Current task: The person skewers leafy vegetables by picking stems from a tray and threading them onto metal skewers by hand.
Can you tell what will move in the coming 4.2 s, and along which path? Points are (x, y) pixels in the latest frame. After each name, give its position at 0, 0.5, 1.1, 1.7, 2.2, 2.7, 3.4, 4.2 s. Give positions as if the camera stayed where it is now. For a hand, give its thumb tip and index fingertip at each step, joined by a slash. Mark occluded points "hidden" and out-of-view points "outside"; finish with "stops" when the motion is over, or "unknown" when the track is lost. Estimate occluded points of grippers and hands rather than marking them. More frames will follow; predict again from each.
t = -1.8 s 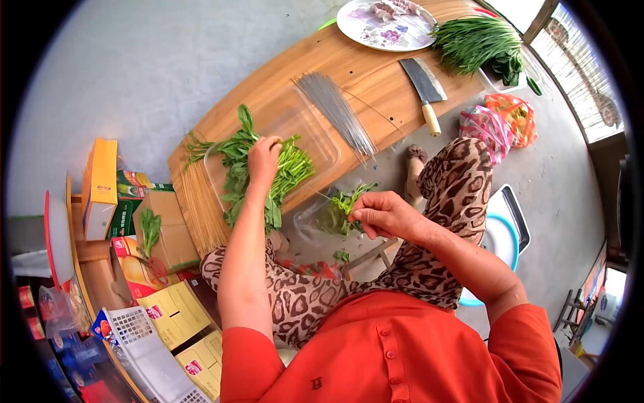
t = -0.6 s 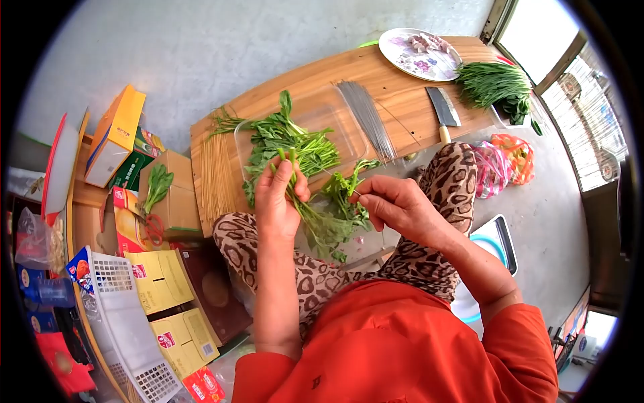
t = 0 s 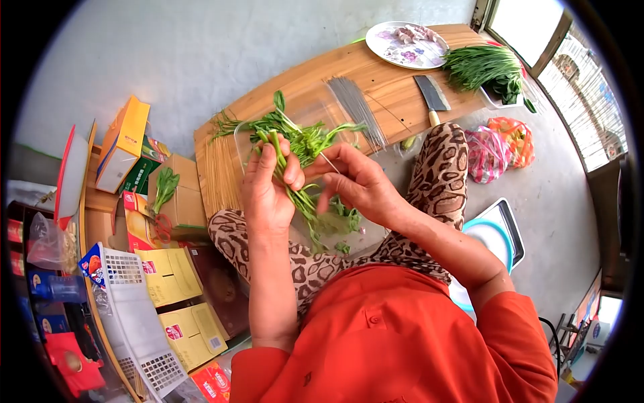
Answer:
metal skewer threaded with greens: (314, 143) (333, 162) (320, 166) (303, 186) (308, 183) (311, 184) (310, 187) (306, 184)
bunch of leafy green stems: (295, 191) (246, 207) (253, 213) (276, 204) (279, 202) (279, 201) (279, 206) (268, 206)
left hand: (263, 148)/(277, 139) (195, 188)/(202, 177) (225, 189)/(232, 180) (264, 171)/(268, 165) (266, 170)/(270, 166) (265, 170)/(266, 164) (279, 177)/(280, 174) (250, 171)/(257, 164)
right hand: (328, 177)/(322, 165) (350, 177)/(344, 169) (340, 165)/(337, 157) (326, 189)/(321, 187) stops

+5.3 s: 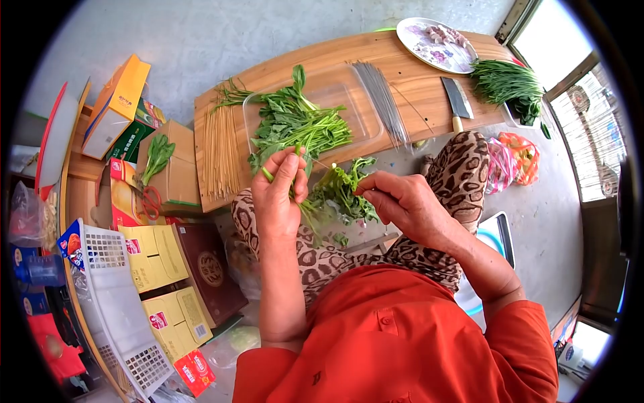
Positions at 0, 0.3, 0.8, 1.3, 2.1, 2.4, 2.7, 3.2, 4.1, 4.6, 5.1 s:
metal skewer threaded with greens: (346, 186) (346, 187) (345, 177) (364, 175) (348, 174) (346, 174) (346, 175) (350, 176) (377, 181) (397, 170) (388, 171)
bunch of leafy green stems: (304, 205) (303, 206) (307, 205) (307, 182) (303, 178) (304, 176) (302, 177) (304, 181) hidden hidden hidden
bunch of leafy green stems: hidden hidden hidden hidden hidden hidden hidden hidden hidden (303, 140) (290, 135)
left hand: (291, 156)/(298, 151) (295, 159)/(301, 153) (300, 158)/(312, 153) (294, 156)/(291, 136) (297, 147)/(301, 143) (298, 148)/(304, 142) (299, 149)/(304, 144) (302, 155)/(306, 149) (324, 142)/(328, 138) (317, 128)/(318, 121) (289, 100)/(289, 94)
right hand: (370, 198)/(365, 192) (370, 195)/(363, 191) (370, 184)/(363, 183) (391, 178)/(383, 180) (371, 183)/(364, 183) (370, 183)/(364, 182) (371, 184)/(364, 184) (373, 187)/(368, 187) (401, 181)/(395, 186) (416, 177)/(408, 181) (406, 176)/(401, 181)

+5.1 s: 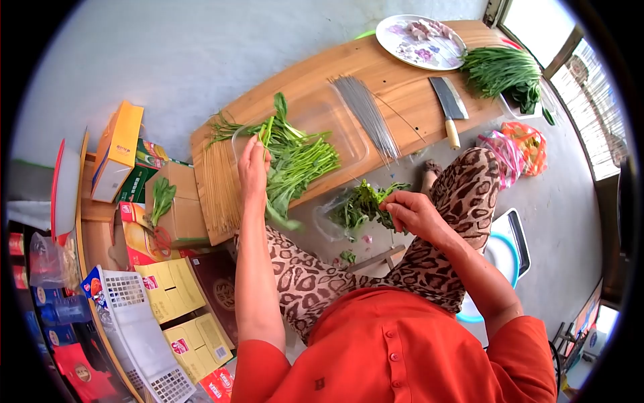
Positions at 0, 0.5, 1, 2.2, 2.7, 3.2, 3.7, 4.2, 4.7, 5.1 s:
metal skewer threaded with greens: (370, 201) (341, 207) (312, 225) (312, 223) (316, 227) stops
bunch of leafy green stems: (271, 176) (270, 212) (277, 238) (282, 238) (284, 243) (285, 225) (289, 232) (289, 232) (294, 226) (295, 225)
left hand: (263, 142)/(264, 134) (258, 186)/(267, 173) (267, 202)/(269, 189) (270, 200)/(273, 193) (281, 205)/(285, 200) (273, 198)/(281, 185) (273, 198)/(283, 194) (276, 200)/(282, 193) (282, 203)/(282, 193) (284, 204)/(282, 194)
right hand: (389, 206)/(385, 210) (366, 211)/(359, 214) (337, 231)/(335, 232) (338, 232)/(336, 233) (341, 234)/(338, 236) (348, 229)/(343, 232) stops

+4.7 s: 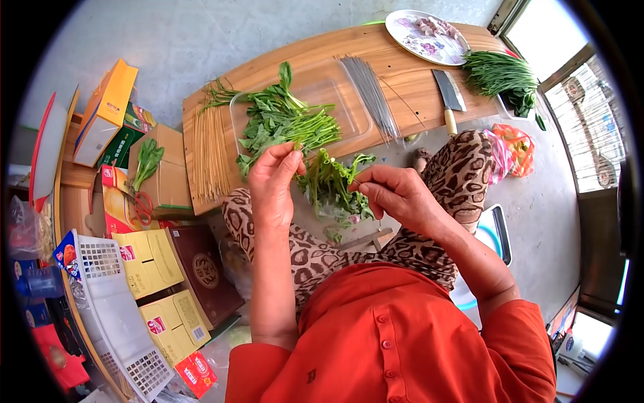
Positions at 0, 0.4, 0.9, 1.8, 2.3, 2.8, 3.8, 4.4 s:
metal skewer threaded with greens: (335, 178) (336, 178) (344, 172) (428, 84) (416, 83) (415, 87) (392, 103) (353, 126)
bunch of leafy green stems: hidden hidden hidden hidden (301, 135) (268, 132) (219, 111) (199, 106)
left hand: (296, 153)/(296, 144) (299, 155)/(296, 145) (317, 153)/(319, 142) (373, 193)/(373, 192) (321, 130)/(320, 118) (258, 96)/(259, 96) (196, 63)/(195, 61) (167, 60)/(168, 61)
right hand: (365, 188)/(358, 191) (365, 189)/(360, 192) (373, 178)/(366, 182) (454, 81)/(442, 79) (442, 90)/(429, 90) (433, 93)/(421, 91) (422, 111)/(408, 112) (393, 131)/(380, 132)

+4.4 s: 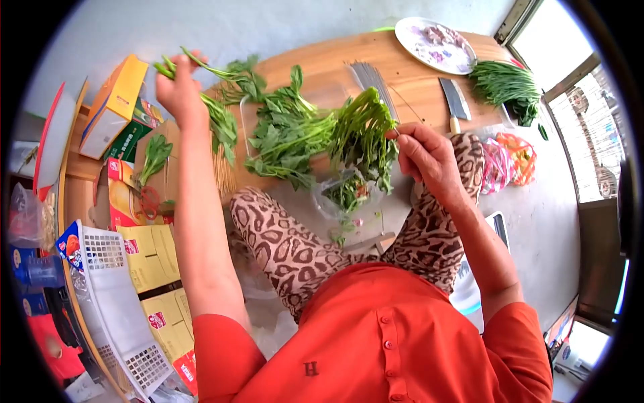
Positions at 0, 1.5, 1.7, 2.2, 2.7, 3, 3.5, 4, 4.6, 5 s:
metal skewer threaded with greens: (365, 131) (375, 160) (371, 159) (376, 158) (386, 179) (410, 199) (387, 216) (373, 198) (363, 192) (359, 194)
bunch of leafy green stems: (214, 104) hidden hidden hidden (316, 214) (311, 223) (309, 206) (323, 212) (318, 209) (315, 212)
left hand: (185, 56)/(185, 58) (301, 192)/(294, 185) (301, 193)/(294, 187) (306, 193)/(297, 187) (319, 202)/(314, 199) (301, 199)/(297, 194) (306, 156)/(306, 141) (317, 159)/(319, 151) (311, 158)/(317, 150) (307, 163)/(313, 154)
right hand: (403, 138)/(390, 138) (407, 174)/(402, 180) (398, 171)/(395, 178) (399, 175)/(394, 180) (408, 191)/(400, 194) (430, 210)/(418, 207) (435, 236)/(418, 226) (410, 217)/(398, 211) (399, 214)/(389, 207) (395, 216)/(385, 209)

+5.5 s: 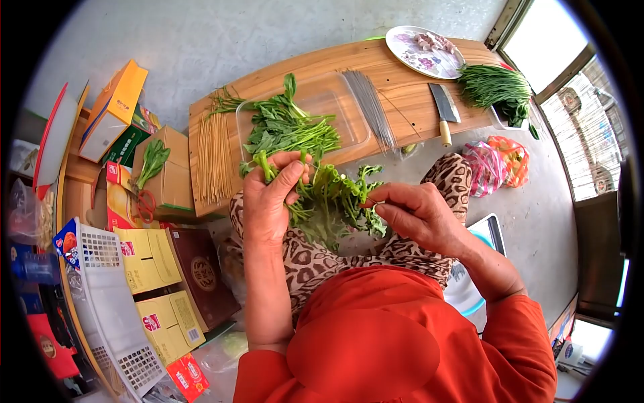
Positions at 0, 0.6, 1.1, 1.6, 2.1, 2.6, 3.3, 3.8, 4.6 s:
metal skewer threaded with greens: (345, 189) (337, 189) (334, 130) (325, 139) (349, 131) (338, 125) (341, 179) (344, 177) (346, 177)
bunch of leafy green stems: (303, 209) (305, 212) (328, 210) (328, 209) (292, 216) (333, 198) (297, 193) (302, 196) hidden
left hand: (299, 164)/(302, 157) (306, 167)/(306, 162) (345, 182)/(339, 175) (331, 170)/(340, 160) (309, 191)/(308, 177) (347, 164)/(345, 151) (288, 137)/(290, 131) (297, 142)/(297, 137) unknown
right hand: (382, 212)/(373, 206) (371, 204)/(360, 202) (341, 170)/(338, 161) (349, 163)/(348, 161) (373, 138)/(369, 137) (361, 152)/(357, 151) (374, 198)/(364, 200) stops

